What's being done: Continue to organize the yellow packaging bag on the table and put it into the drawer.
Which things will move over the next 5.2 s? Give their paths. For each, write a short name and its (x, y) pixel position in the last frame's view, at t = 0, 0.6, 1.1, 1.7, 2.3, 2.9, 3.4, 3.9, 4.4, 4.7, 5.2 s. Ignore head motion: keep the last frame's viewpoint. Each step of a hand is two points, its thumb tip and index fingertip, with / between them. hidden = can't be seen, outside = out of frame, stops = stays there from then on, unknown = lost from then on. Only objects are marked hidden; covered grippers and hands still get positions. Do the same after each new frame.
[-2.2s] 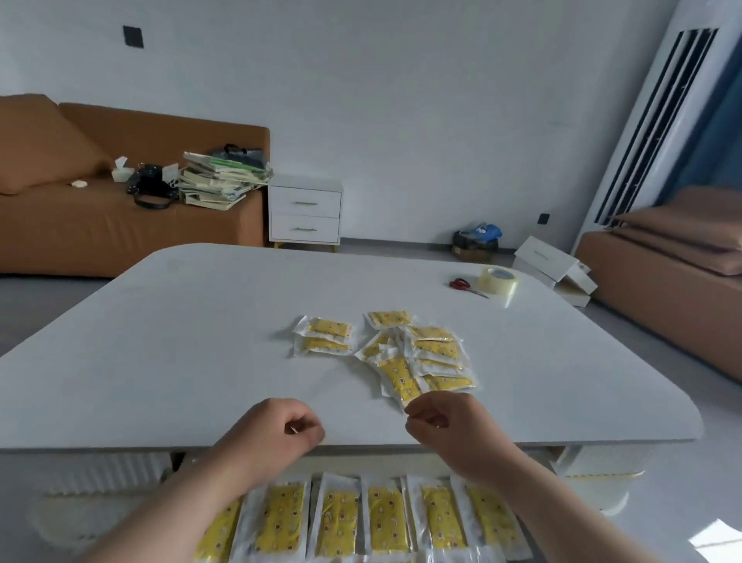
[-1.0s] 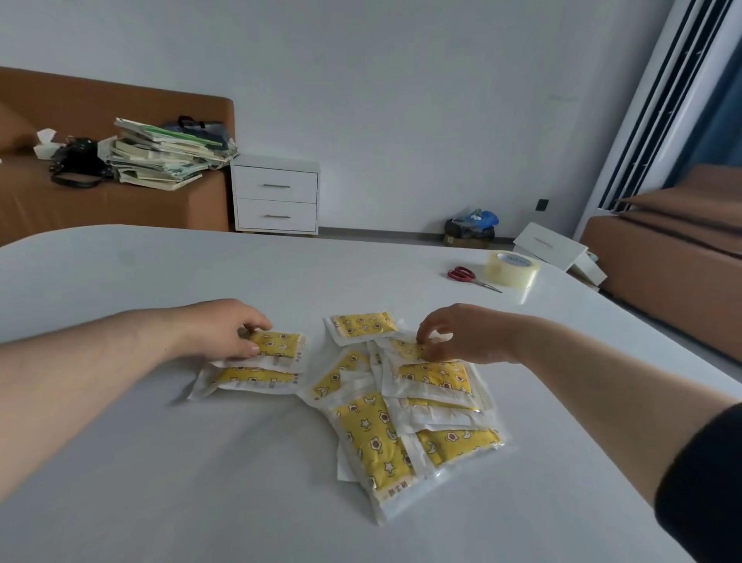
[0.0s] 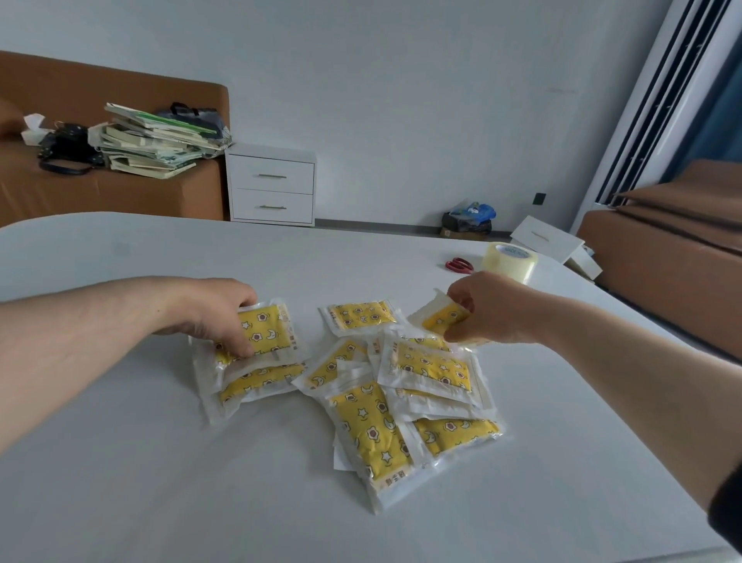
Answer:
yellow packet: (255, 333) (242, 313) (250, 358) (255, 371) (227, 345) (157, 331) hidden hidden outside outside outside
yellow packet: (262, 381) (262, 381) (262, 381) (248, 416) (240, 385) (199, 368) hidden hidden hidden hidden hidden
yellow packet: (446, 319) (491, 311) (451, 361) (445, 369) (444, 378) (436, 352) outside hidden outside outside outside
yellow packet: (431, 366) (431, 366) (431, 366) (427, 395) (423, 403) (393, 374) hidden hidden hidden hidden hidden
left hand: (253, 356)/(252, 330) (247, 316)/(248, 306) (259, 363)/(257, 350) (267, 380)/(264, 367) (246, 349)/(242, 328) (198, 331)/(194, 308) outside outside outside outside outside
right hand: (440, 336)/(443, 317) (482, 330)/(462, 300) (431, 364)/(429, 328) (424, 374)/(433, 351) (418, 374)/(437, 352) (421, 335)/(415, 329) outside/(288, 504) outside outside outside outside

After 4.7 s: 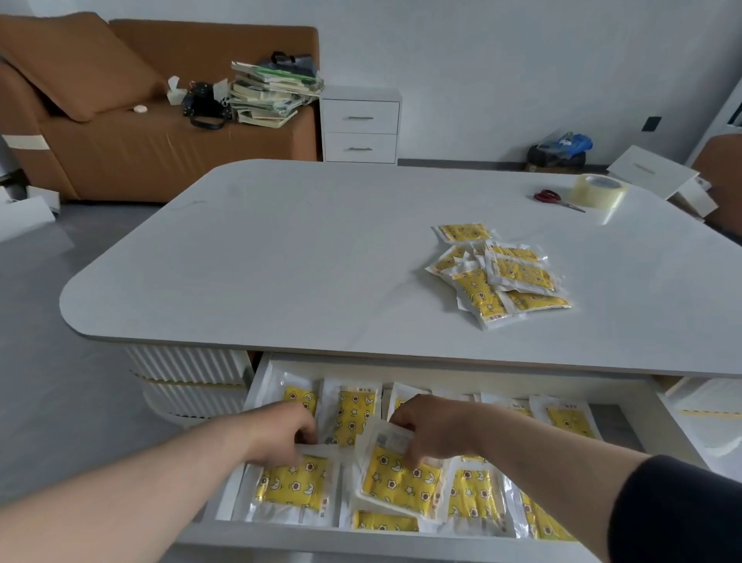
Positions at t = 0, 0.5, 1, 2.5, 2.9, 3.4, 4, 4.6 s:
yellow packet: (402, 479) (380, 497) (380, 503) (389, 502) (389, 502) hidden hidden hidden
yellow packet: (480, 294) (480, 294) (480, 294) (480, 294) (480, 294) (480, 294) (468, 294) (443, 287)
left hand: (304, 457)/(319, 444) (293, 456)/(315, 448) (291, 459)/(315, 445) (328, 444)/(332, 436) (432, 390)/(432, 394) (489, 276)/(473, 288) (448, 291)/(439, 282) (432, 287)/(420, 275)
right hand: (405, 465)/(389, 444) (379, 479)/(366, 450) (379, 478)/(367, 443) (407, 439)/(401, 435) (520, 393)/(506, 387) (549, 259)/(539, 249) (509, 279)/(510, 251) (521, 289)/(536, 270)

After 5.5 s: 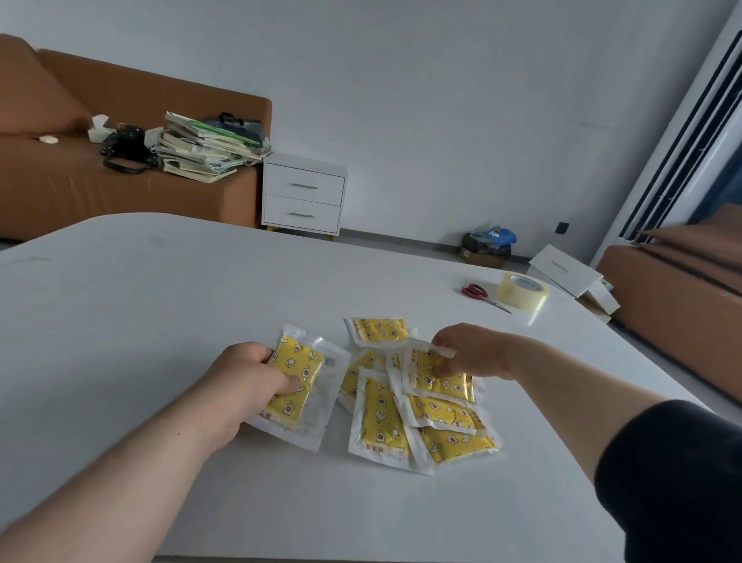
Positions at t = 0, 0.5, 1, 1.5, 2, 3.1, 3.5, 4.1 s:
yellow packet: (293, 380) (300, 390) (315, 400) (415, 401) (430, 404) (412, 508) outside outside
yellow packet: (443, 375) (465, 375) (530, 417) (570, 433) (564, 442) (604, 538) outside outside
yellow packet: (443, 412) (443, 412) (443, 412) hidden hidden (463, 466) outside hidden
left hand: (302, 381)/(299, 371) (308, 391)/(302, 380) (317, 406)/(315, 397) (415, 405)/(418, 395) (444, 424)/(436, 381) (422, 457)/(431, 451) outside outside
right hand: (433, 371)/(428, 346) (458, 369)/(462, 343) (522, 408)/(527, 409) (558, 416)/(562, 423) (550, 427)/(554, 431) (588, 519)/(556, 484) outside outside

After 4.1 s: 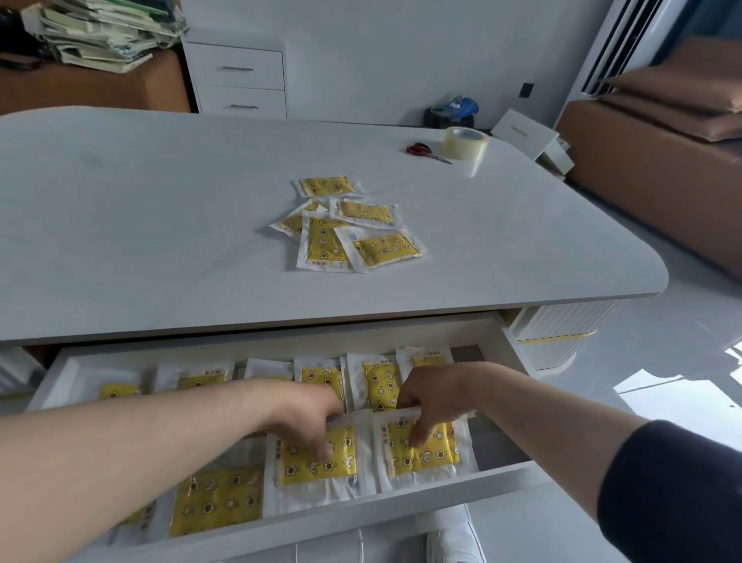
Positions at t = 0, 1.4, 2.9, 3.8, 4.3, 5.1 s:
yellow packet: (326, 241) (326, 241) (326, 241) (326, 241) (329, 241) (293, 255)
yellow packet: (385, 248) (385, 248) (385, 248) (385, 248) (388, 254) (405, 262)
left hand: (337, 455)/(338, 441) (333, 465)/(361, 427) (286, 364)/(290, 372) (328, 233)/(323, 223) (342, 232)/(314, 243) (302, 264)/(278, 244)
right hand: (407, 447)/(402, 425) (409, 443)/(390, 423) (375, 381)/(368, 374) (398, 244)/(373, 235) (393, 256)/(384, 242) (394, 272)/(399, 246)

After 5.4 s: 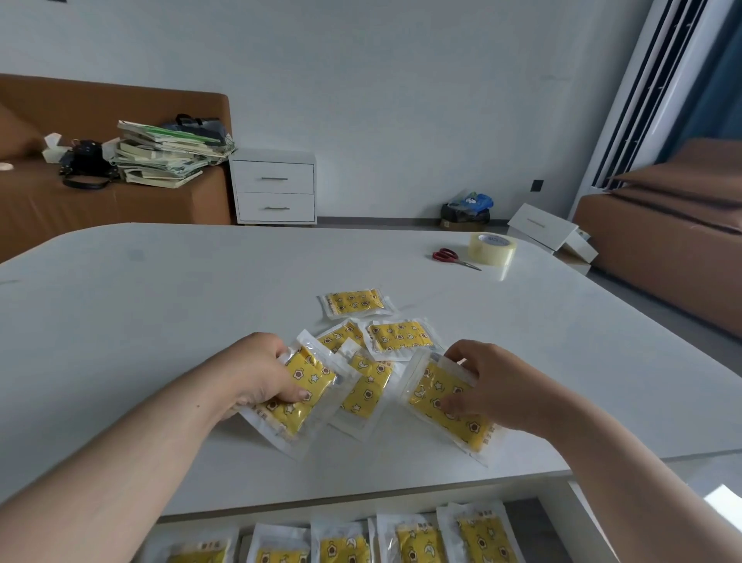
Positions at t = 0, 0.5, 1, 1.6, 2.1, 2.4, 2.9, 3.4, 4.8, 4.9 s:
yellow packet: (298, 390) (334, 374) (348, 392) (302, 386) (303, 394) (303, 395) (303, 390) (278, 411) outside outside
yellow packet: (452, 405) (451, 398) (448, 395) (446, 392) (410, 342) (408, 342) (410, 343) (449, 375) outside outside
yellow packet: (366, 387) (366, 387) (374, 415) (341, 391) (335, 384) (329, 387) (330, 384) hidden hidden hidden
yellow packet: (399, 334) (399, 334) (399, 334) (399, 334) (399, 334) (368, 333) (381, 325) hidden hidden hidden
left hand: (309, 402)/(290, 363) (341, 381)/(325, 345) (359, 393)/(325, 361) (310, 401)/(312, 382) (317, 406)/(325, 381) (318, 403)/(326, 381) (318, 397)/(325, 379) (292, 421)/(304, 403) outside outside
right hand: (437, 405)/(437, 369) (440, 394)/(443, 358) (436, 394)/(442, 354) (438, 394)/(444, 360) (407, 345)/(399, 319) (402, 345)/(396, 322) (403, 345)/(404, 328) (439, 367)/(452, 365) outside/(372, 562) outside/(369, 557)

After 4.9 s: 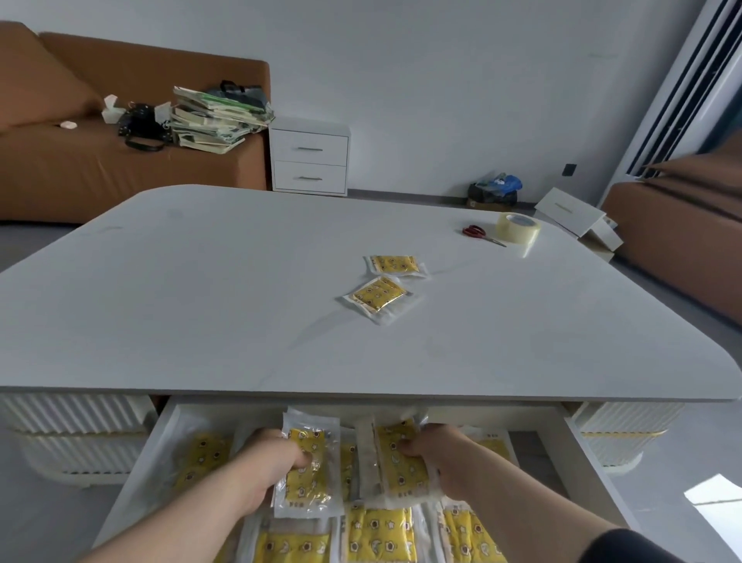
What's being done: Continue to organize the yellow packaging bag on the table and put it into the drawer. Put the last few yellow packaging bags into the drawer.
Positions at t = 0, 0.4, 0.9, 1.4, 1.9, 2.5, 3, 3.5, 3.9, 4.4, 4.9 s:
yellow packet: (401, 457) (385, 465) (385, 467) (382, 470) (364, 470) (366, 469) (366, 471) (366, 470) (366, 470) (366, 470) hidden
left hand: (309, 464)/(295, 449) (313, 469)/(295, 451) (297, 459)/(289, 435) (318, 497)/(333, 439) (314, 492)/(334, 435) (314, 495)/(327, 429) (313, 495)/(327, 433) (312, 471)/(318, 428) (297, 424)/(298, 418) (339, 311)/(334, 327) (398, 291)/(366, 286)
right hand: (398, 454)/(402, 450) (384, 458)/(390, 451) (394, 451)/(400, 440) (395, 479)/(385, 436) (375, 479)/(368, 437) (370, 478)/(368, 439) (370, 479)/(366, 438) (374, 452)/(369, 421) (426, 415)/(420, 390) (423, 334)/(417, 319) (419, 261)/(407, 250)

